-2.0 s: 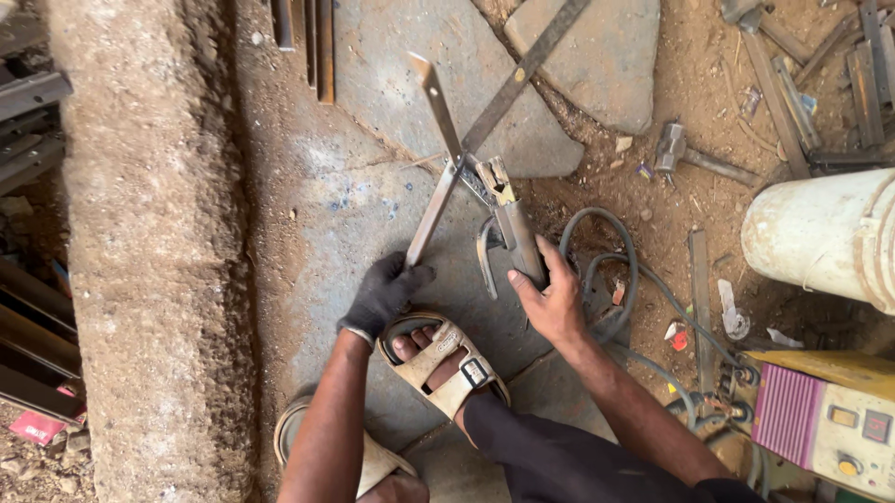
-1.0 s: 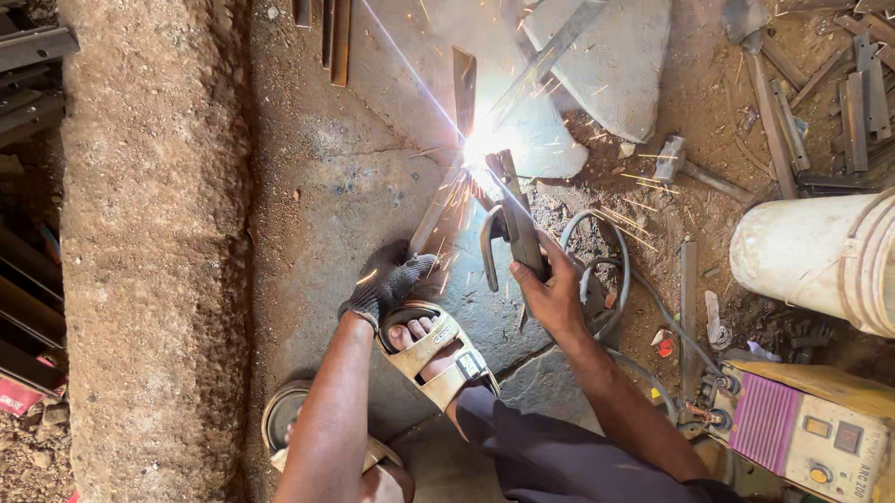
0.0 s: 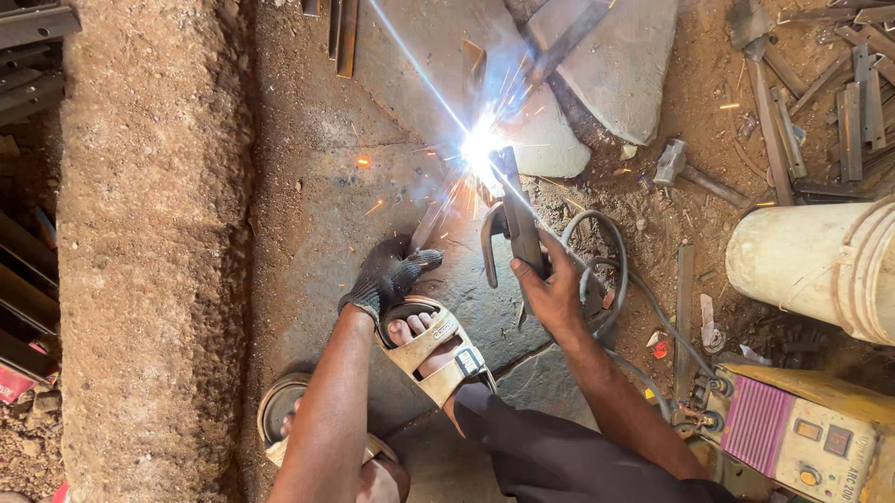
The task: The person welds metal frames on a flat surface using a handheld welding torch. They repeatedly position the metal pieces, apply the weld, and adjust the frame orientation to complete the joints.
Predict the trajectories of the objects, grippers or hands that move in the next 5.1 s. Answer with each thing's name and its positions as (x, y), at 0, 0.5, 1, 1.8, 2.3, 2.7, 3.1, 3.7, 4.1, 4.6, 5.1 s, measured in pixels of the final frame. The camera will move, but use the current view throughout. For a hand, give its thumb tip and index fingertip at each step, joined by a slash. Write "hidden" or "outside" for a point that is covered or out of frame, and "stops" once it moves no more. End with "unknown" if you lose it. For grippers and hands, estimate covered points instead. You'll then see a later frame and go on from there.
welding electrode holder: (517, 219) (515, 218) (515, 217) (517, 214) (516, 215) (516, 215) (570, 227) (561, 216) (559, 202) (458, 234) (510, 218)
L-shaped steel bracket: (463, 170) (461, 166) (461, 165) (460, 163) (458, 163) (457, 159) (435, 113) outside outside stops
left hand: (439, 258)/(424, 245) (438, 254)/(427, 243) (438, 253)/(426, 244) (437, 254)/(424, 247) (439, 253)/(425, 243) (439, 252)/(421, 255) (430, 226)/(402, 225) outside (309, 26)/outside (439, 189)/(444, 168) outside
right hand: (514, 262)/(533, 230) (514, 262)/(532, 227) (514, 261)/(531, 227) (518, 258)/(531, 222) (517, 259)/(532, 223) (516, 260)/(528, 224) (567, 257)/(584, 235) (561, 248)/(575, 228) (560, 232)/(572, 212) (472, 224)/(456, 196) (529, 211)/(471, 231)

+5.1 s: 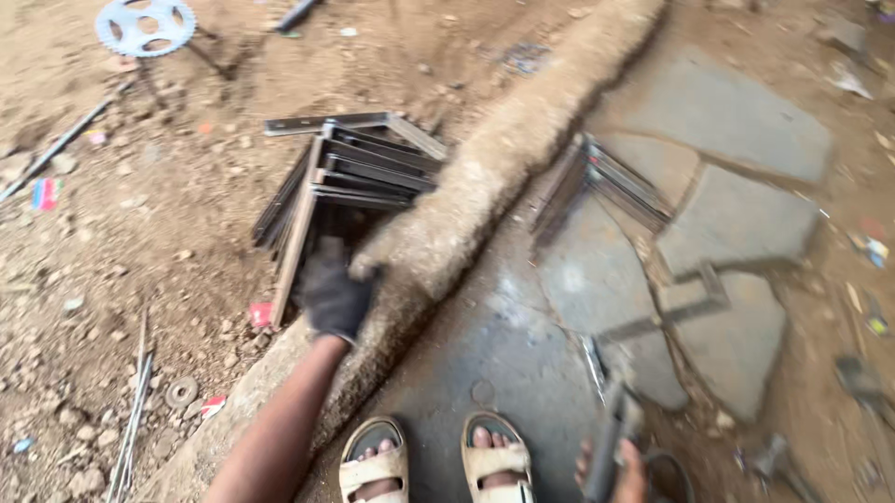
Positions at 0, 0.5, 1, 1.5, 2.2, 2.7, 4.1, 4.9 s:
welding electrode holder: (611, 433) (640, 443) (636, 437) (636, 452) (662, 453) (645, 444) (561, 395) (507, 342)
L-shaped steel bracket: (315, 193) (317, 190) (347, 209) (343, 160) (565, 329) (551, 324) (510, 301) (506, 300)
left hand: (388, 270)/(342, 252) (319, 261)/(284, 250) (337, 263)/(312, 244) (323, 224)/(301, 224) (539, 369)/(530, 370) (519, 366)/(496, 349) (472, 368)/(457, 361) (473, 379)/(461, 349)
right hand: (627, 433)/(578, 430) (661, 456)/(608, 453) (661, 452)/(629, 436) (661, 467)/(617, 461) (674, 483)/(646, 470) (645, 472)/(631, 457) (555, 436)/(567, 408) (493, 351)/(506, 352)

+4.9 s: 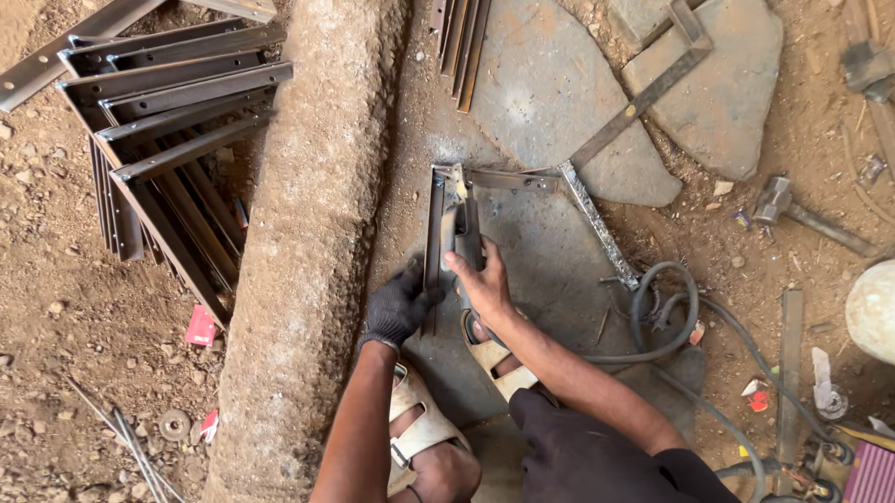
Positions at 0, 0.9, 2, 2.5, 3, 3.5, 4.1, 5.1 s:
welding electrode holder: (463, 231) (480, 242) (562, 308) (566, 313) (568, 324) (517, 268) (485, 240) (479, 241)
L-shaped steel bracket: (439, 182) (451, 182) (464, 187) (464, 185) (458, 183) (461, 184) (454, 186) (449, 190)
left hand: (444, 292)/(419, 258) (446, 293)/(427, 265) (450, 297)/(435, 263) (449, 298)/(438, 261) (448, 294)/(430, 260) stops
right hand: (449, 256)/(469, 236) (474, 265)/(484, 248) (561, 341)/(578, 334) (563, 346)/(593, 331) (562, 346)/(580, 335) (524, 291)/(521, 263) (453, 279)/(499, 235) (454, 282)/(490, 236)

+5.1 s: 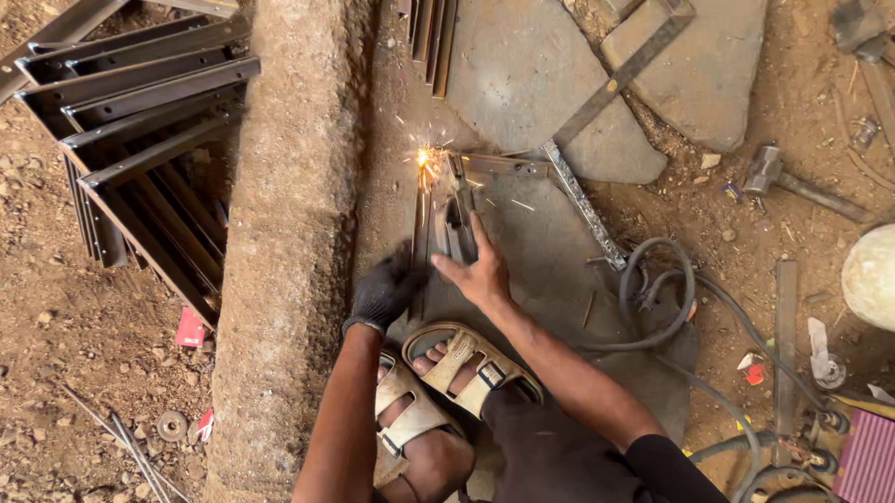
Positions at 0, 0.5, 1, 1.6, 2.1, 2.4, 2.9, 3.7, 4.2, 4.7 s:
welding electrode holder: (457, 217) (452, 221) (452, 221) (449, 222) (447, 223) stops

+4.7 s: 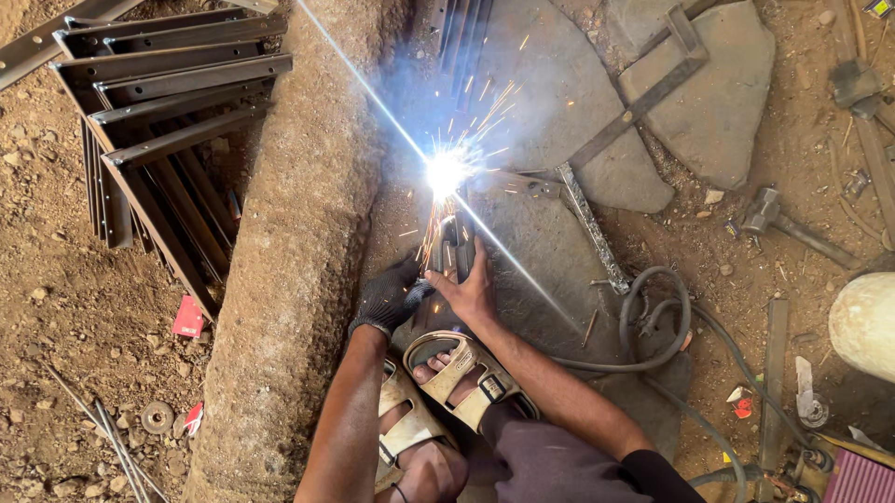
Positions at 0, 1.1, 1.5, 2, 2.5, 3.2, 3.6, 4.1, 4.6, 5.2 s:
welding electrode holder: (454, 242) (461, 250) (464, 244) (473, 242) (588, 277) (559, 268) (627, 271) (604, 289) (600, 304) (592, 309)
L-shaped steel bracket: (443, 182) (443, 183) (441, 181) (414, 178) (435, 173) stops
long thin welding rod: hidden hidden hidden hidden hidden hidden (360, 290) (386, 262) (360, 227) (333, 224)
left hand: (434, 284)/(419, 252) (431, 283)/(425, 267) (433, 277)/(424, 264) (419, 284)/(405, 251) (229, 256)/(206, 248) (294, 398)/(291, 399) (333, 333)/(320, 308) (459, 273)/(436, 246) (349, 224)/(355, 212) (340, 232)/(344, 206)
right hand: (429, 277)/(480, 237) (432, 278)/(475, 236) (437, 273)/(483, 234) (454, 282)/(491, 246) (532, 311)/(576, 284) (564, 311)/(597, 286) (610, 264)/(601, 268) (605, 338)/(587, 323) (604, 354)/(578, 330) (596, 358)/(578, 333)

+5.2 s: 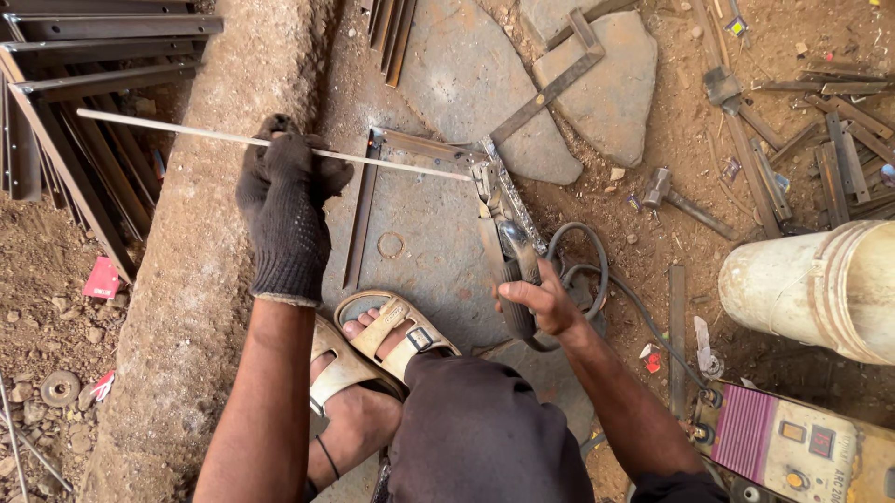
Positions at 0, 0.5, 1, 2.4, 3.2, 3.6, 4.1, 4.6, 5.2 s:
welding electrode holder: (506, 251) (503, 260) (509, 276) (501, 282) (489, 285) stops
long thin welding rod: (277, 145) (291, 155) (347, 232) (430, 190) (424, 200) (424, 202) (432, 214) stops
left hand: (285, 142)/(290, 126) (303, 149)/(321, 146) (303, 231)/(259, 191) (359, 263)/(346, 250) (360, 261)/(348, 257) (357, 263)/(351, 261) (358, 264)/(352, 261) (361, 264)/(354, 274) (363, 264)/(354, 273)
right hand: (510, 290)/(496, 278) (501, 295)/(494, 294) (510, 328)/(532, 283) (474, 312)/(513, 284) (462, 315)/(504, 273) (461, 315)/(504, 277) stops

